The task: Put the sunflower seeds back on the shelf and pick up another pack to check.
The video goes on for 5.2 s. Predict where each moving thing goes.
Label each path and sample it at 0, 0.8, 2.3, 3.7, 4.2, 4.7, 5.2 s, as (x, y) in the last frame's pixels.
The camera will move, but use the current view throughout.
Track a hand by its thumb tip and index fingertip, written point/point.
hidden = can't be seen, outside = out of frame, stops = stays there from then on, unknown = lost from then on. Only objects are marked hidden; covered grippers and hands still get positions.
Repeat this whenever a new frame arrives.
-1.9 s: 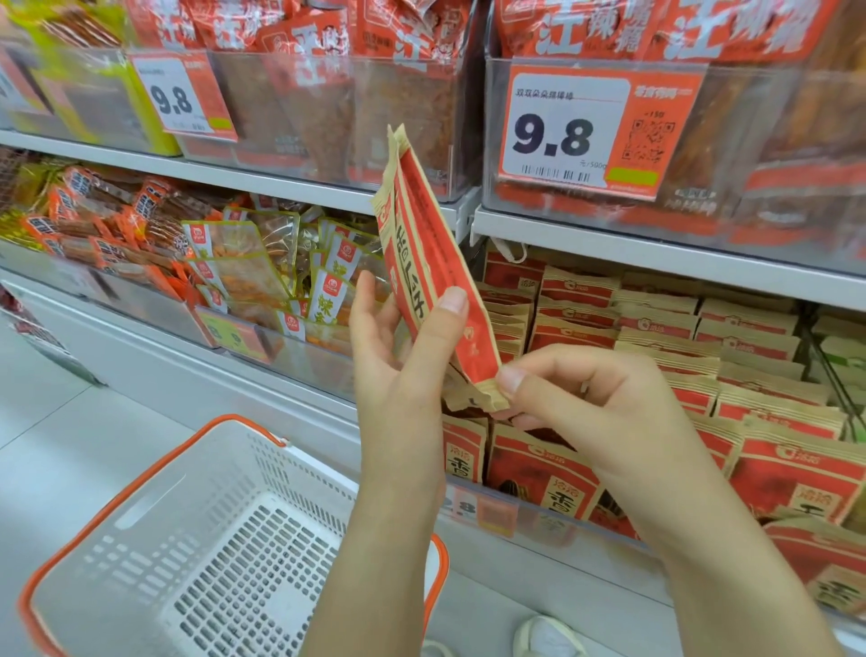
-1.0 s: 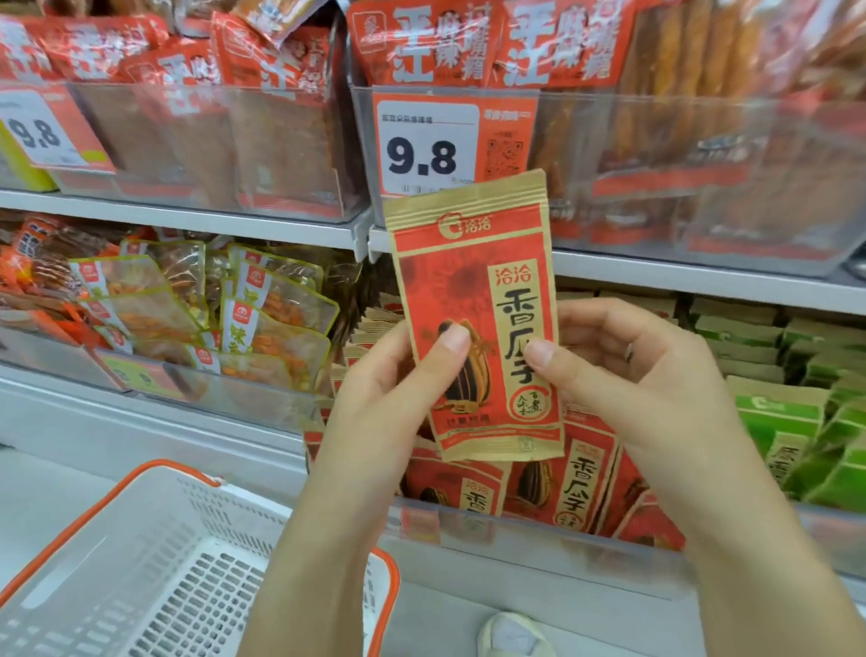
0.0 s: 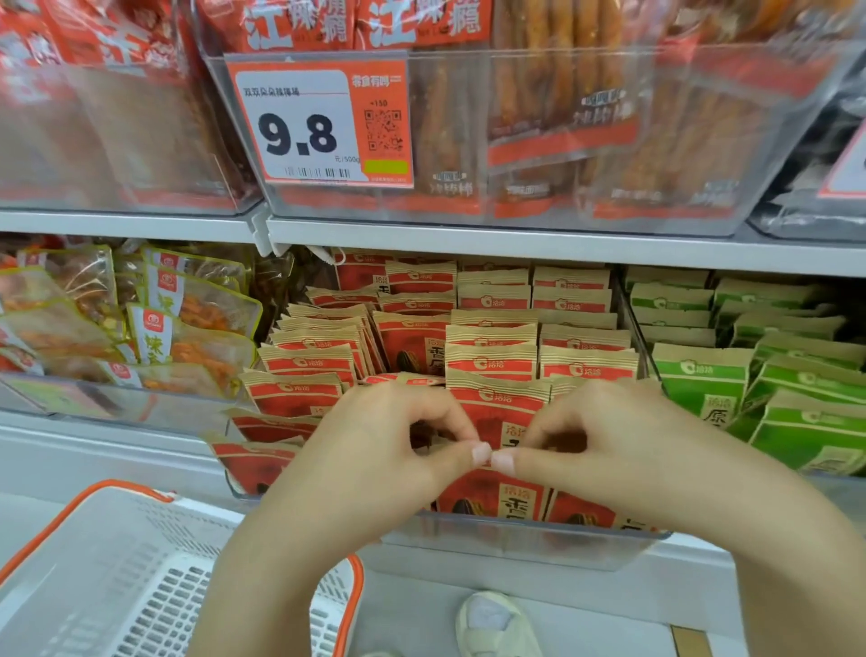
red and tan sunflower seed pack: hidden hidden (569, 329) outside hidden outside hidden
left hand: (497, 443)/(486, 459) (622, 312)/(580, 299) (671, 386)/(585, 394) outside unknown
right hand: (483, 463)/(506, 478) (631, 350)/(614, 320) (600, 324)/(583, 314) outside unknown

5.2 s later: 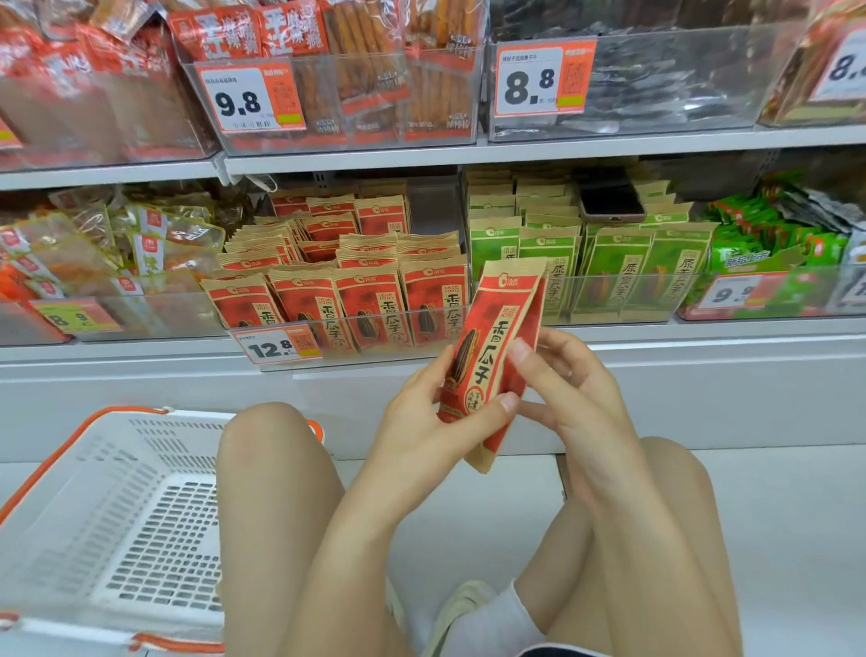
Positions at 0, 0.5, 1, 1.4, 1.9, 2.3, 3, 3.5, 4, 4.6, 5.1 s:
red and tan sunflower seed pack: (494, 359) (497, 360) (503, 363) (500, 363) (427, 305) (434, 312) (476, 337) (466, 310) (435, 248) (432, 285) (460, 335)
left hand: (525, 402)/(511, 349) (497, 393)/(492, 347) (506, 386)/(499, 347) (506, 386)/(495, 350) (436, 327)/(460, 332) (438, 330)/(473, 343) (419, 344)/(465, 343) (432, 321)/(476, 322) (402, 274)/(423, 267) (401, 302)/(419, 297) (432, 341)/(456, 346)
right hand: (512, 341)/(512, 329) (533, 280)/(518, 288) (538, 289)/(528, 299) (530, 290)/(514, 297) (480, 380)/(470, 387) (489, 378)/(474, 391) (509, 364)/(493, 348) (496, 341)/(484, 326) (474, 268)/(457, 267) (454, 257)/(431, 279) (484, 262)/(477, 286)

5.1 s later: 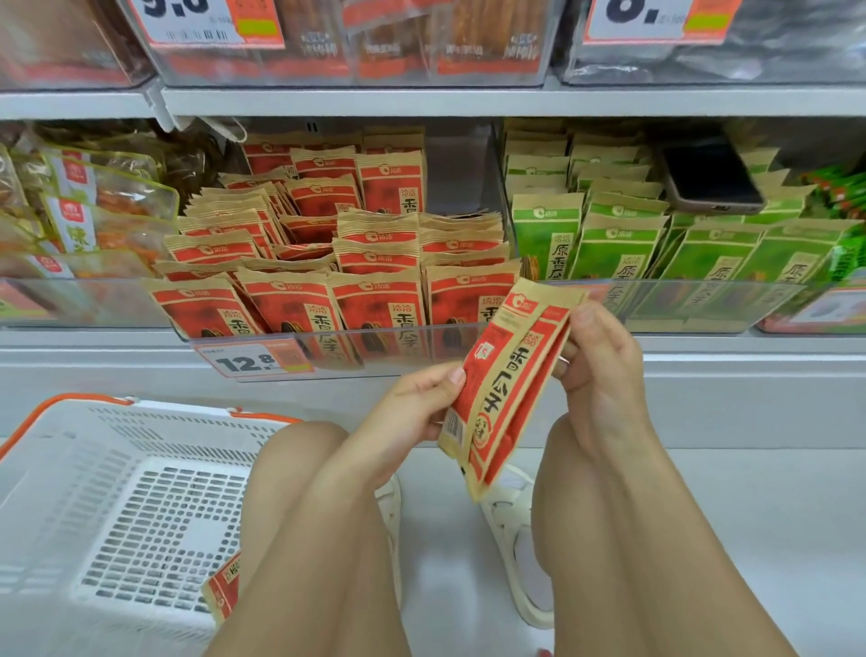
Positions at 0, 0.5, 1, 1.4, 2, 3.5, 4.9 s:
red and tan sunflower seed pack: (509, 379) (507, 368) (477, 341) (483, 379) (514, 146) (453, 169) (457, 194)
left hand: (465, 373)/(495, 381) (477, 373)/(514, 372) (457, 360)/(496, 349) (471, 377)/(512, 381) (421, 198)/(420, 182) (432, 214)/(424, 199) (421, 225)/(417, 202)
right hand: (569, 296)/(540, 313) (544, 298)/(528, 325) (498, 377)/(507, 363) (544, 346)/(530, 319) (584, 134)/(578, 114) (467, 182)/(456, 158) (493, 168)/(475, 166)

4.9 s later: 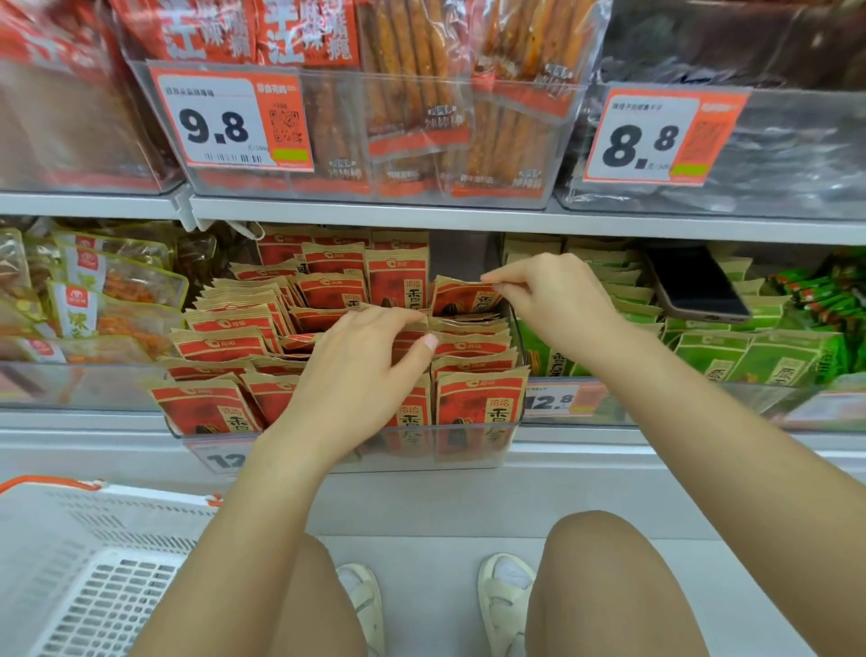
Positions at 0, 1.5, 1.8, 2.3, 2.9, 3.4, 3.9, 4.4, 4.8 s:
red and tan sunflower seed pack: (464, 297) (471, 271) stops
red and tan sunflower seed pack: hidden (462, 277) (474, 269) (504, 222) (543, 303) (545, 406) (526, 469) (521, 456) (508, 478)
left hand: (434, 332)/(427, 306) (428, 262)/(456, 250) (439, 258)/(456, 249) (443, 183)/(462, 171) (494, 189)/(498, 165) (507, 395)/(518, 369) (489, 463)/(499, 442) (492, 469)/(471, 418) (558, 523)/(506, 414)
right hand: (499, 275)/(481, 271) (513, 252)/(501, 293) (527, 267)/(504, 294) (534, 294)/(570, 250) (550, 360)/(586, 289) (582, 435)/(540, 402) (536, 516)/(528, 419) (525, 470)/(533, 440) (557, 466)/(515, 434)

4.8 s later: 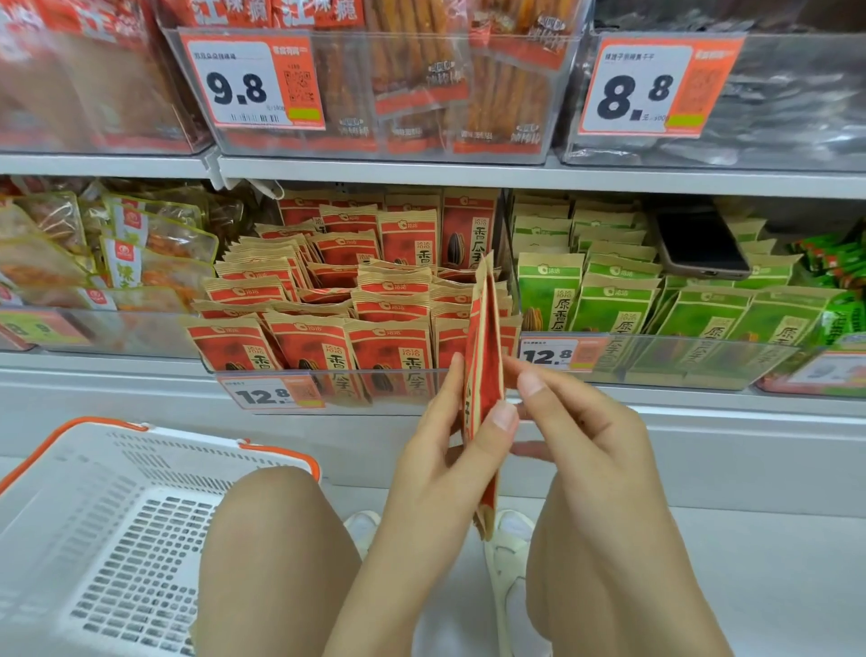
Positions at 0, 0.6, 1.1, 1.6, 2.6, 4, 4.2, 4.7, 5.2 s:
red and tan sunflower seed pack: (484, 393) (484, 415) (480, 400) (396, 348) (438, 373) (499, 394) (515, 390) (551, 394) (501, 368)
left hand: (519, 420)/(491, 346) (515, 460)/(487, 361) (499, 435)/(474, 346) (431, 364)/(419, 335) (420, 375)/(404, 324) (517, 421)/(505, 360) (520, 424)/(500, 371) (467, 422)/(485, 444) (494, 419)/(497, 356)
right hand: (525, 380)/(493, 357) (517, 298)/(507, 310) (495, 328)/(482, 321) (464, 437)/(456, 437) (529, 401)/(508, 389) (524, 325)/(526, 343) (545, 321)/(545, 336) (606, 321)/(567, 337) (538, 333)/(567, 307)

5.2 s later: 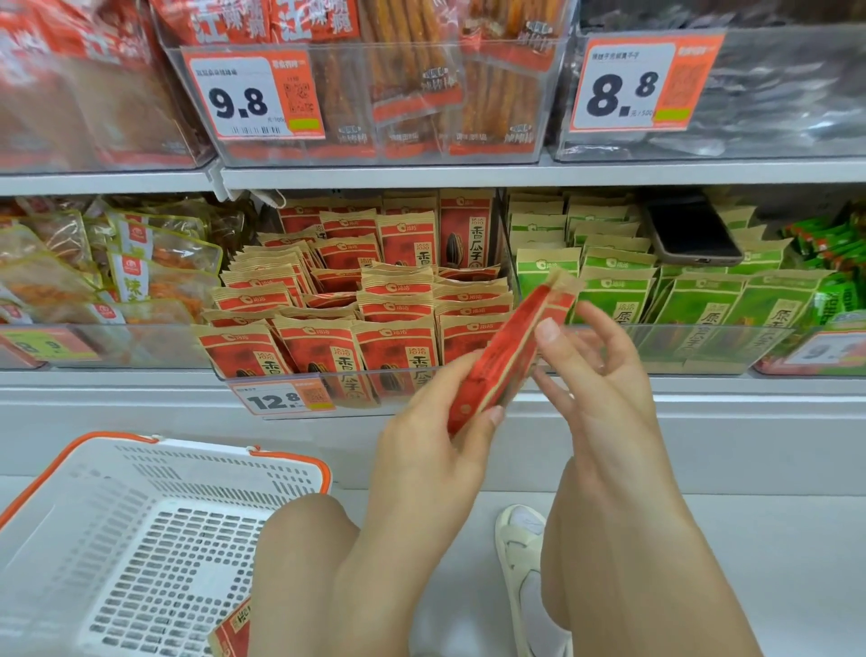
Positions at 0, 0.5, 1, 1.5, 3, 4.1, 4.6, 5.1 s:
red and tan sunflower seed pack: (511, 355) (533, 232) (510, 201) (466, 238) (466, 229) stops
red and tan sunflower seed pack: hidden hidden hidden hidden (479, 236) (506, 386) (516, 409) (494, 412)
left hand: (503, 409)/(503, 349) (465, 264)/(482, 208) (459, 247)/(458, 254) (486, 250)/(474, 287) (457, 204)/(466, 208) (476, 403)/(492, 375) (496, 426)/(448, 376) (520, 438)/(506, 386)
right hand: (541, 324)/(567, 299) (581, 238)/(556, 231) (551, 203)/(538, 171) (508, 228)/(497, 231) (507, 234)/(480, 226) (567, 380)/(516, 387) (555, 420)/(527, 409) (499, 443)/(490, 396)

